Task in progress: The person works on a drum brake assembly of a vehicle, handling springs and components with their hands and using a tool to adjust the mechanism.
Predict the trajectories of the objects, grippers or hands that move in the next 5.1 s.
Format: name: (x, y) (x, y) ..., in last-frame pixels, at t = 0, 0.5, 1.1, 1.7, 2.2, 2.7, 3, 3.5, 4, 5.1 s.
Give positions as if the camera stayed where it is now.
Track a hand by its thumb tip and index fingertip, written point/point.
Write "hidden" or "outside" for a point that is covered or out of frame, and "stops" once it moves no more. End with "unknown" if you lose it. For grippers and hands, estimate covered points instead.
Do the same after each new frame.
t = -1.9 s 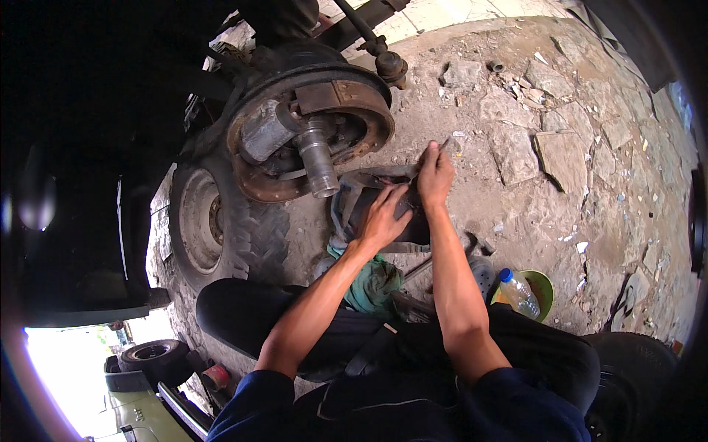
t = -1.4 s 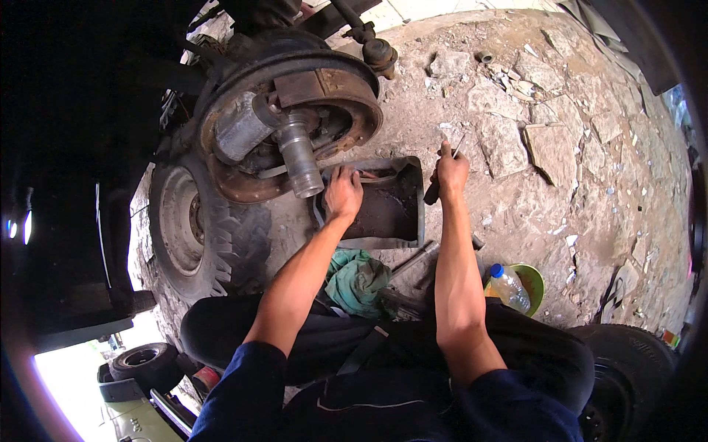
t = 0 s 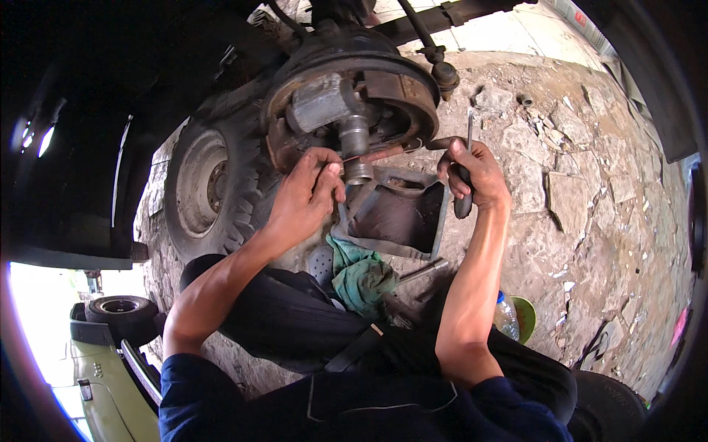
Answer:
rusty coil brake spring: (383, 152) (378, 148) (374, 150) (368, 154) (358, 141) (356, 132) (347, 131) (350, 132) (347, 120) (342, 123)
black-handled screwdriver: (466, 169) (437, 159) (433, 161) (426, 166) (412, 162) (411, 143) (406, 143) (401, 146) (401, 145) (388, 137)
left hand: (334, 165)/(335, 166) (334, 160)/(335, 161) (312, 167)/(327, 161) (300, 161)/(317, 149) (309, 166)/(324, 156) (313, 157)/(321, 141) (319, 146)/(329, 132) (324, 135)/(335, 127) (322, 126)/(340, 124) (319, 127)/(343, 122)
right hand: (451, 139)/(434, 151) (408, 142)/(402, 146) (408, 140)/(403, 141) (394, 151)/(399, 165) (380, 144)/(382, 159) (378, 136)/(384, 146) (371, 134)/(376, 142) (369, 127)/(376, 147) (370, 122)/(371, 128) (378, 132)/(389, 130)

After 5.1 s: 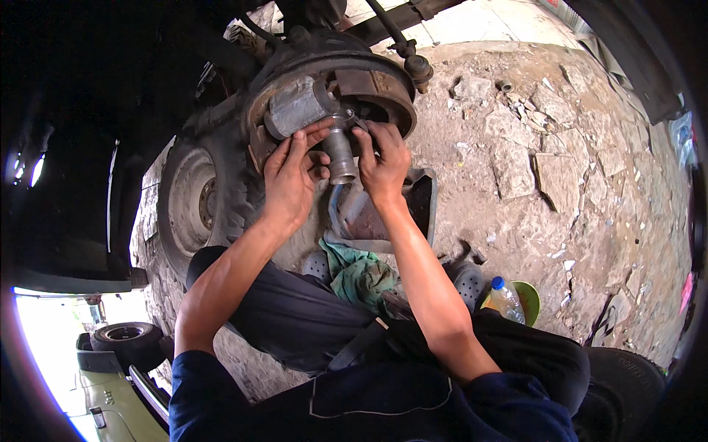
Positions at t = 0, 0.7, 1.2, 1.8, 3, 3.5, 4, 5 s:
black-handled screwdriver: (367, 135) (361, 131) (360, 136) (359, 129) (350, 129) (353, 133) (355, 121) (361, 114)
left hand: (298, 131)/(322, 124) (389, 187)/(371, 165) (385, 196)/(371, 176) (377, 153)/(383, 141) (388, 147)/(353, 134) (383, 145)/(368, 132) (385, 142)/(383, 130) (386, 139)/(373, 114)
right hand: (356, 130)/(367, 127) (353, 135)/(361, 132) (354, 138)/(359, 135) (356, 133)/(406, 99) (359, 132)/(410, 70) (362, 133)/(406, 67) (361, 131)/(399, 66) (362, 124)/(396, 64)

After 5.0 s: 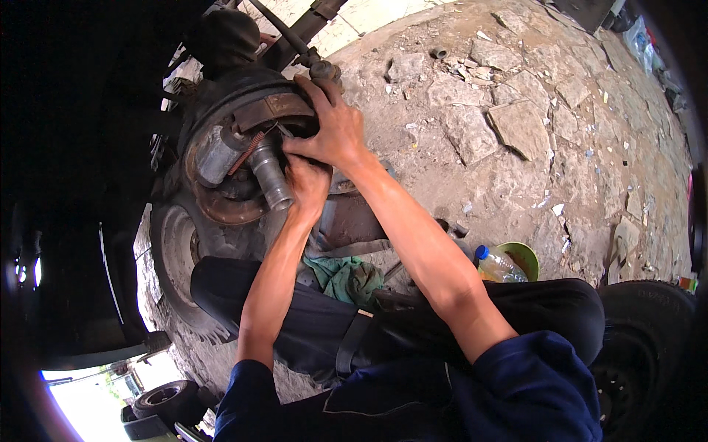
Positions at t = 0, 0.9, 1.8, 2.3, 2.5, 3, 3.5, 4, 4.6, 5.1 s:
rusty coil brake spring: (248, 152) (244, 157) (248, 156) (253, 140) (252, 139) (249, 135) (243, 131) (250, 134) (254, 135) (261, 131)
black-handled screwdriver: (288, 136) (291, 132) (297, 137) (294, 138) (293, 140) (337, 155) (442, 197) (436, 198) stops
hammer: (451, 230) (451, 230) (451, 230) (451, 230) (451, 230) (451, 230) (451, 230) (434, 238) (414, 211) (282, 104)
left hand: (323, 149)/(302, 131) (322, 159)/(300, 141) (329, 196)/(308, 183) (270, 136)/(253, 88) (274, 135)/(249, 80) (280, 135)/(252, 79) (277, 129)/(256, 79) stops
right hand: (289, 146)/(300, 79) (288, 142)/(300, 81) (288, 141)/(304, 134) (286, 139)/(302, 141) (288, 144)/(302, 147) (337, 150)/(348, 153) (438, 181)/(445, 183) (449, 237)/(455, 230) (428, 183)/(428, 184) (288, 126)/(315, 89)

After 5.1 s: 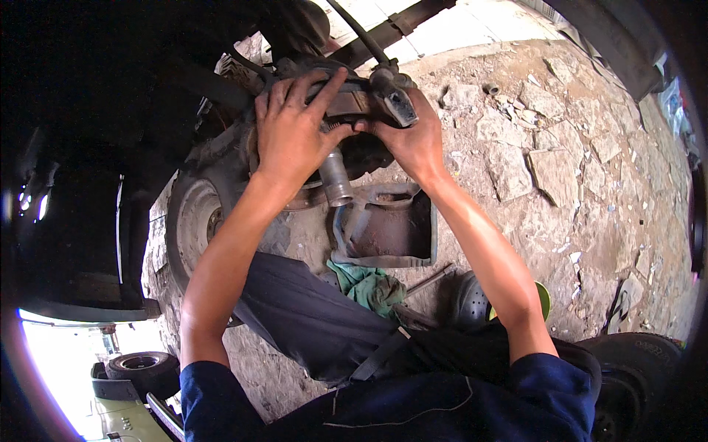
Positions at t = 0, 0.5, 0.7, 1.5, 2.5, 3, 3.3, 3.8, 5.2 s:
rusty coil brake spring: (332, 125) (332, 126) (332, 125) hidden (423, 162) (423, 162) (423, 162) hidden (356, 146)
hammer: (396, 104) (390, 106) (390, 100) (431, 110) (479, 220) (476, 217) (454, 217) (454, 217) hidden
left hand: (349, 129)/(348, 72) (345, 131)/(347, 74) (345, 130)/(347, 74) (411, 314)/(395, 312) (380, 206)/(394, 254) (381, 208)/(390, 263) (418, 235)/(414, 258) (377, 237)/(363, 263) (284, 161)/(301, 168)
right hand: (365, 126)/(395, 98) (370, 119)/(388, 101) (370, 115)/(390, 98) (384, 125)/(398, 121) (447, 212)/(455, 212) (447, 217)/(452, 216) (442, 178)/(439, 175) (424, 169)/(418, 168) (358, 145)/(345, 147)

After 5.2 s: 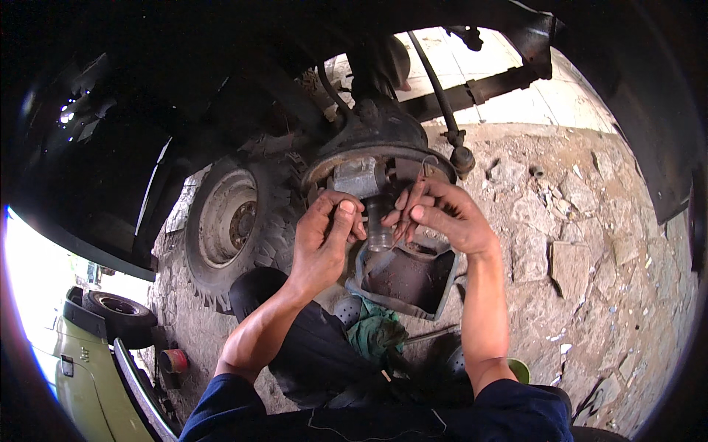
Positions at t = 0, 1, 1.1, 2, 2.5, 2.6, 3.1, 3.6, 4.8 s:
rusty coil brake spring: (410, 207) (395, 242) (397, 240) (367, 200) (362, 203) (358, 204) (367, 198) (364, 199) (358, 200)
black-handled screwdriver: hidden hidden hidden (469, 301) (469, 301) (469, 301) (469, 301) (469, 301) (483, 293)
left hand: (347, 202)/(358, 212) (269, 162)/(285, 175) (271, 163)/(286, 180) (299, 183)/(305, 180) (302, 181)/(306, 181) (301, 179)/(306, 178) (302, 182)/(303, 182) (374, 229)/(374, 226) (358, 202)/(368, 200)
right hand: (415, 210)/(401, 206) (382, 217)/(372, 216) (382, 216)/(371, 214) (375, 206)/(377, 200) (373, 207)/(378, 204) (370, 208)/(376, 204) (379, 199)/(379, 201) (382, 199)/(386, 204) (482, 289)/(491, 283)

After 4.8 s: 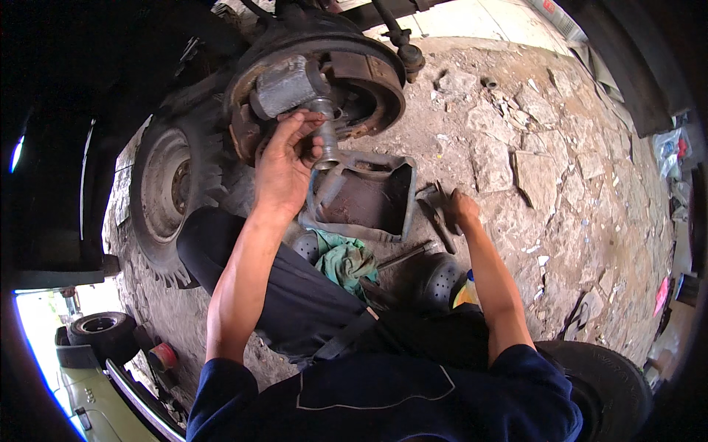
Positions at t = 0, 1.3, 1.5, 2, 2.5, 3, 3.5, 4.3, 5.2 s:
rusty coil brake spring: (294, 116) (316, 110) (300, 111) (322, 107) (300, 109) (301, 109) (298, 112) (305, 109) (302, 107)
black-handled screwdriver: (447, 209) (358, 124) (358, 122) (348, 120) (350, 119) (353, 118) (345, 113) (345, 110) (349, 108)
left hand: (293, 117)/(305, 113) (298, 111)/(310, 110) (307, 115)/(319, 120) (310, 120)/(312, 106) (318, 115)/(322, 105) (352, 178)/(354, 171) (377, 163)/(358, 139) (370, 151)/(348, 117) (367, 135)/(352, 114)
right hand: (446, 205)/(454, 197) (348, 126)/(367, 127) (346, 122)/(364, 123) (333, 120)/(352, 120) (334, 116)/(353, 115) (344, 117)/(353, 113) (339, 120)/(346, 112) (341, 113)/(405, 64) (349, 112)/(398, 52)

